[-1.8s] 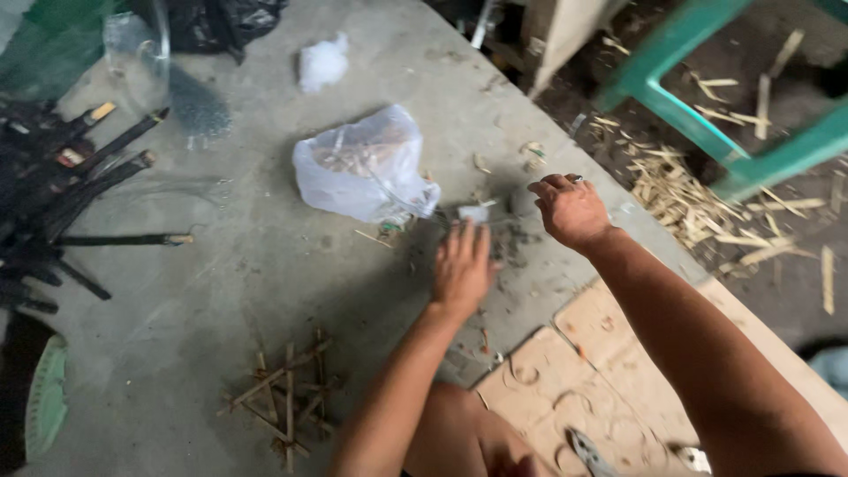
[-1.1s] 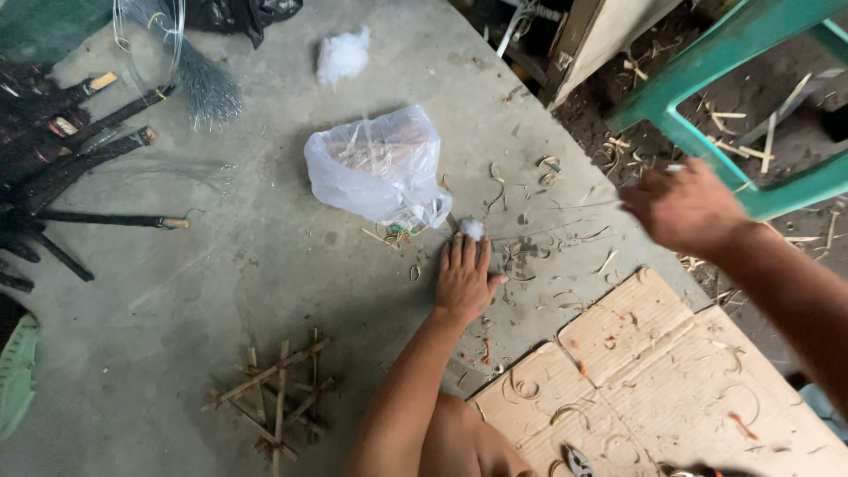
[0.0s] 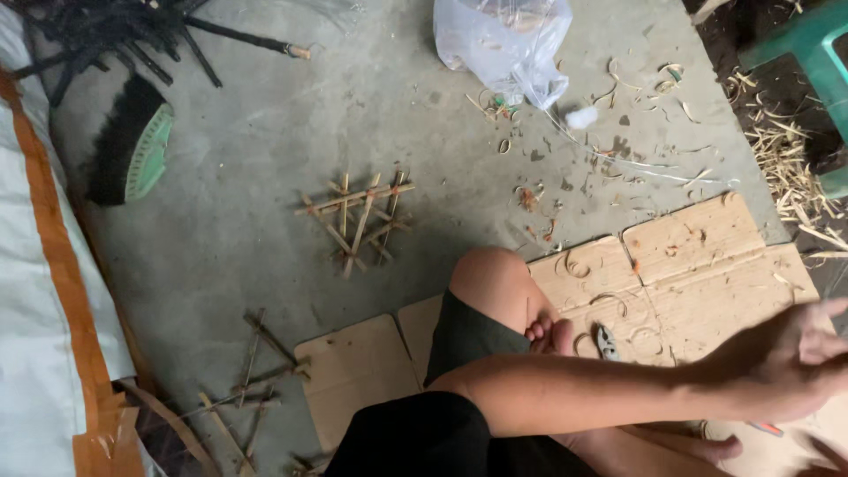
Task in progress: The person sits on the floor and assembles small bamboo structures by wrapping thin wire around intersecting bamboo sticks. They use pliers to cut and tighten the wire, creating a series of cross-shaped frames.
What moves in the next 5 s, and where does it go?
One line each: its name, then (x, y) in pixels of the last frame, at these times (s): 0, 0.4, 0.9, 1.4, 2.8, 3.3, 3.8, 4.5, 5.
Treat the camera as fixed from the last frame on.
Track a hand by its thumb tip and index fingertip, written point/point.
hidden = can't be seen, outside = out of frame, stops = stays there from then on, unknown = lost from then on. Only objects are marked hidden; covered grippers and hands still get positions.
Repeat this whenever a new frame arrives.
triangular bamboo stick frame: (347, 219) (347, 219) (347, 219) (372, 229) (677, 300) (709, 315) (724, 321) (735, 299) (599, 135)
thin wire strand: (670, 290) (633, 389) (681, 333) (756, 359) outside (813, 398) outside (820, 413) (695, 321)
left hand: (839, 360)/(827, 317) (666, 214)/(685, 226) (517, 236)/(523, 228) (362, 206)/(370, 197) (709, 314)/(721, 285) (760, 332)/(759, 329) (768, 346)/(770, 342) (796, 290)/(791, 284) (619, 82)/(620, 80)
right hand: (635, 302)/(629, 278) (656, 327)/(648, 307) (683, 363)/(682, 337) (774, 361)/(756, 343) (770, 356)/(763, 346) (740, 354)/(731, 353) (775, 362)/(761, 363) (725, 377)/(721, 361) (703, 402)/(700, 387)

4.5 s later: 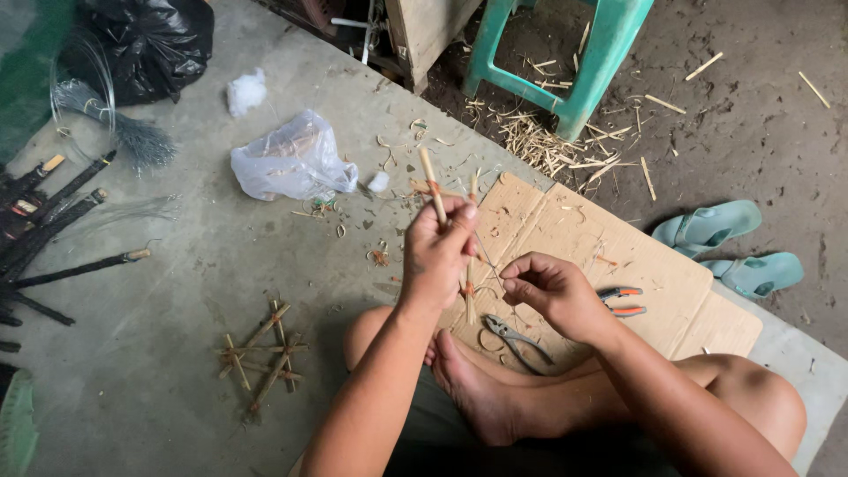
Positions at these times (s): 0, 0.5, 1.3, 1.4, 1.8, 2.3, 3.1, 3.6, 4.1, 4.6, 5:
triangular bamboo stick frame: (452, 235) (323, 193) (452, 255) (452, 262) (446, 266) (423, 242) (445, 241) (401, 233) (394, 210) (423, 234) (409, 217)
thin wire strand: (488, 260) (433, 261) (471, 248) (474, 275) (476, 261) (475, 258) (473, 276) (582, 209) (458, 268) (467, 252) (474, 251)
left hand: (471, 210)/(470, 208) (306, 159)/(307, 158) (472, 235)/(475, 236) (471, 235)/(473, 237) (467, 239)/(465, 235) (444, 209)/(439, 203) (466, 216)/(471, 207) (408, 210)/(405, 182) (406, 192)/(397, 165) (437, 206)/(437, 201) (417, 190)/(419, 177)
right hand: (508, 285)/(501, 278) (528, 313)/(521, 305) (487, 263)/(483, 265) (484, 270)/(482, 268) (492, 285)/(489, 278) (504, 284)/(501, 277) (491, 259)/(487, 259) (594, 207)/(582, 203) (525, 206)/(521, 202) (492, 246)/(491, 246) (526, 183)/(524, 192)

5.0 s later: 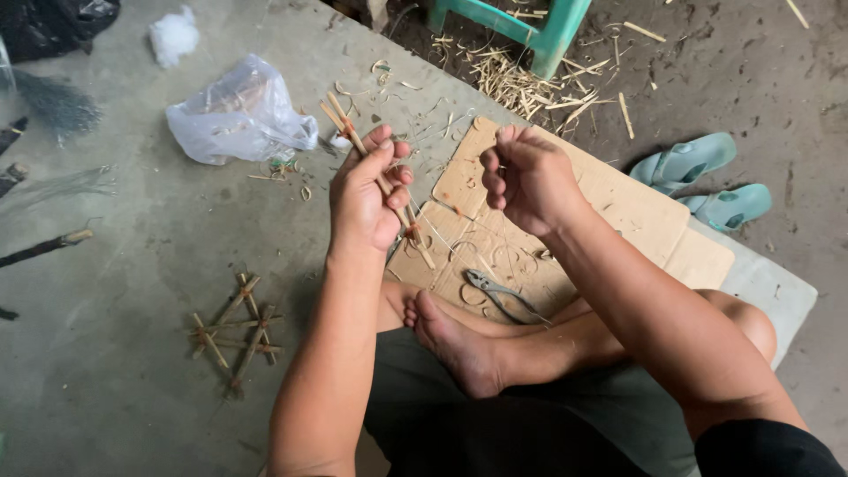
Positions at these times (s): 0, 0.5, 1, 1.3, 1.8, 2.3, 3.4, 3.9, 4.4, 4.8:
triangular bamboo stick frame: (379, 179) (462, 223) (443, 191) (444, 190) (417, 176) (423, 177) (255, 54) (375, 48) (480, 166) (478, 194)
thin wire strand: (453, 212) (508, 235) (494, 201) (501, 218) (486, 215) (474, 206) (387, 144) (432, 54) (520, 181) (487, 217)
left hand: (387, 147)/(389, 132) (490, 211)/(497, 191) (473, 161)/(473, 147) (476, 159)/(472, 138) (444, 148)/(430, 120) (450, 155)/(437, 122) (268, 20)/outside (401, 16)/outside (516, 158)/(535, 150) (503, 183)/(519, 175)
right hand: (506, 133)/(504, 144) (537, 57)/(537, 53) (514, 176)/(503, 163) (493, 207)/(495, 186) (490, 191)/(493, 176) (477, 214)/(475, 205) (520, 268)/(525, 246) (522, 257)/(558, 234) (517, 211)/(505, 198) (481, 228)/(474, 204)

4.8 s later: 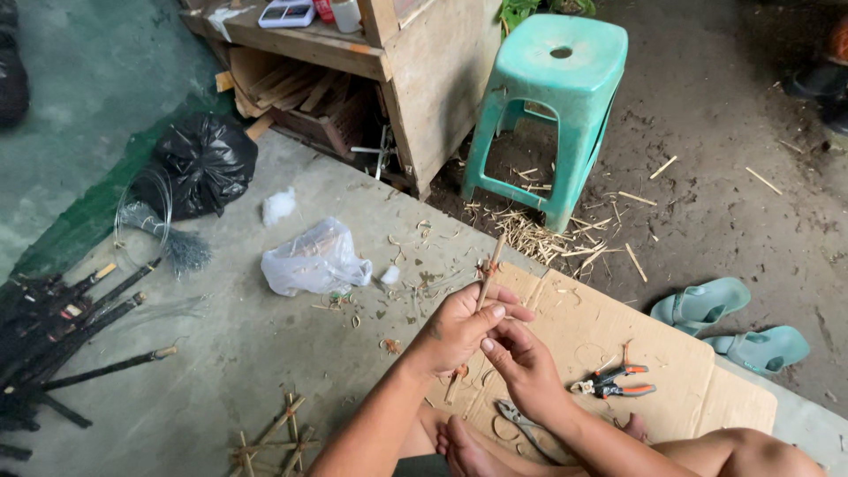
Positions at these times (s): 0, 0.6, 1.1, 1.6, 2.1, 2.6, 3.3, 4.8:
triangular bamboo stick frame: (477, 315) (421, 339) (450, 353) (450, 354) (458, 379) (474, 346) (438, 362) (449, 365)
thin wire strand: (488, 335) (485, 329) (494, 334) (505, 345) (505, 341) (515, 334) (488, 347) (494, 358)
left hand: (496, 306)/(509, 300) (443, 319)/(440, 316) (476, 349)/(472, 336) (494, 351)/(503, 348) (487, 346)/(489, 323) (509, 460)/(498, 473) (479, 345)/(490, 359) (485, 353)/(487, 365)
right hand: (485, 346)/(479, 325) (525, 347)/(518, 339) (502, 328)/(498, 339) (529, 333)/(520, 329) (530, 331)/(517, 312) (532, 320)/(534, 296) (535, 350)/(529, 345) (505, 375)/(498, 372)

